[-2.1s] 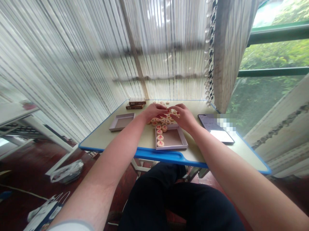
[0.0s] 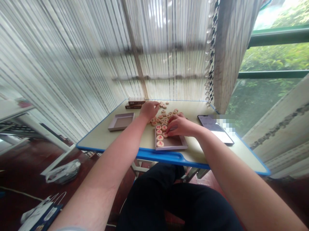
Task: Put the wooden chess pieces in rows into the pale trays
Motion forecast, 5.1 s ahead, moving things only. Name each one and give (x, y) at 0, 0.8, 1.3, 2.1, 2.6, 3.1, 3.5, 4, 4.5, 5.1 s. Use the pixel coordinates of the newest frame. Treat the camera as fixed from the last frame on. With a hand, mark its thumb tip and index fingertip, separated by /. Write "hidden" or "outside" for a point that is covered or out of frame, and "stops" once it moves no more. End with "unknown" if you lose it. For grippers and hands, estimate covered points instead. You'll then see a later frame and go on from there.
round wooden chess piece: hidden hidden hidden hidden hidden (161, 112) (167, 113) (174, 114) (170, 130) (170, 130)
left hand: (159, 106)/(160, 105) (158, 113)/(159, 113) (159, 115)/(157, 117) (158, 113)/(157, 114) (157, 113)/(157, 112) (163, 115)/(162, 113) (168, 114)/(168, 112) (167, 107)/(168, 108) (162, 108)/(162, 109) (163, 109)/(162, 111)
right hand: (167, 135)/(167, 133) (167, 135)/(167, 133) (167, 134)/(167, 133) (168, 130)/(169, 129) (179, 116)/(176, 115) (176, 115)/(173, 114) (171, 117)/(169, 112) (173, 117)/(173, 115) (174, 131)/(172, 129) (171, 131)/(170, 128)

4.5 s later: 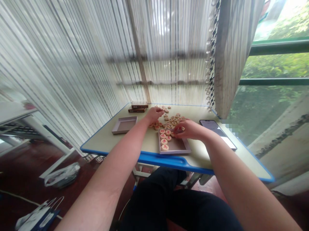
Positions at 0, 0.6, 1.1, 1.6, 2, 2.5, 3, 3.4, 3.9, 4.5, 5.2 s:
right hand: (177, 135)/(175, 133) (174, 135)/(173, 132) (171, 131)/(169, 131) (170, 134)/(166, 135) (171, 133)/(168, 133) (175, 136)/(175, 136) (172, 139)/(171, 137) (173, 138)/(170, 136) (171, 138)/(170, 134) (172, 139)/(171, 134) (169, 138)/(168, 138)

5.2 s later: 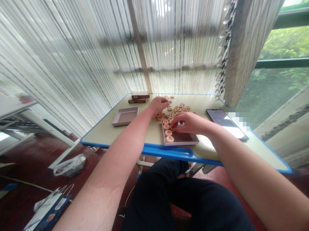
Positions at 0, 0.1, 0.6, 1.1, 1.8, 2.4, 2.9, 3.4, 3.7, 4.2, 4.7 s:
round wooden chess piece: (174, 125) (174, 125) (173, 125) (174, 125) (173, 122) (171, 116) (167, 121) (168, 125) (168, 130) (171, 129) (169, 136)
right hand: (174, 129)/(172, 129) (175, 129)/(172, 129) (175, 129)/(172, 128) (176, 127)/(173, 125) (174, 122)/(171, 122) (172, 117)/(168, 116) (167, 120)/(165, 121) (167, 124)/(165, 123) (169, 131)/(166, 132) (171, 131)/(168, 130) (171, 139)/(168, 139)

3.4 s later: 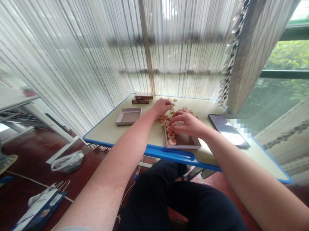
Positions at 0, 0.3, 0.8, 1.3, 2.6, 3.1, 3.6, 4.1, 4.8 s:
round wooden chess piece: (170, 128) (170, 133) (174, 132) (173, 138) (177, 131) stops
round wooden chess piece: hidden hidden hidden hidden hidden (165, 117) (170, 113) (176, 109) (184, 109)
left hand: (173, 106)/(173, 107) (173, 107)/(172, 108) (173, 107)/(172, 107) (172, 107)/(171, 108) (163, 113)/(168, 111) (167, 117)/(166, 116) unknown
right hand: (171, 127)/(168, 126) (172, 133)/(169, 134) (174, 133)/(172, 133) (175, 142)/(171, 142) (194, 111)/(194, 105) (191, 111)/(191, 105) (189, 115)/(184, 109) (186, 114)/(183, 108) (186, 111)/(186, 109)

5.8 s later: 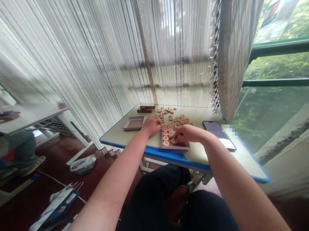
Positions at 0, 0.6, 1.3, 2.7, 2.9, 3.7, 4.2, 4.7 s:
round wooden chess piece: hidden hidden hidden hidden hidden (161, 127) (162, 126) (164, 120)
left hand: (159, 125)/(161, 126) (157, 124)/(161, 123) (157, 125)/(162, 126) (157, 125)/(162, 126) (157, 126)/(162, 126) (161, 127)/(161, 127) (162, 127)/(161, 126) (164, 121)/(165, 118)
right hand: (174, 143)/(176, 141) (172, 142)/(175, 140) (173, 141)/(176, 140) (172, 135)/(172, 134) (173, 135)/(172, 133) (176, 126)/(172, 125) (178, 122)/(174, 121) (170, 127)/(168, 123)

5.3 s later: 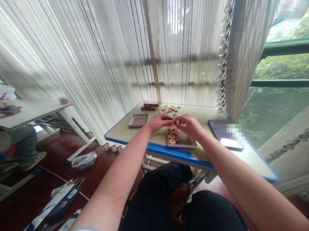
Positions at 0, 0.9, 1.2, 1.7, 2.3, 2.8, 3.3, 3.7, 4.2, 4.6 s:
round wooden chess piece: (174, 120) (184, 122) (177, 137) stops
left hand: (174, 123)/(175, 120) (164, 112)/(163, 111) (163, 115)/(164, 114) (163, 116)/(164, 116) (162, 117)/(163, 117) (160, 119)/(163, 119) (156, 118)/(160, 113) (161, 123)/(166, 121) stops
right hand: (176, 124)/(174, 122) (183, 124)/(184, 122) (180, 141)/(180, 139) (179, 139)/(180, 136) (180, 138)/(180, 135) (180, 126)/(179, 123) (182, 124)/(180, 120) stops

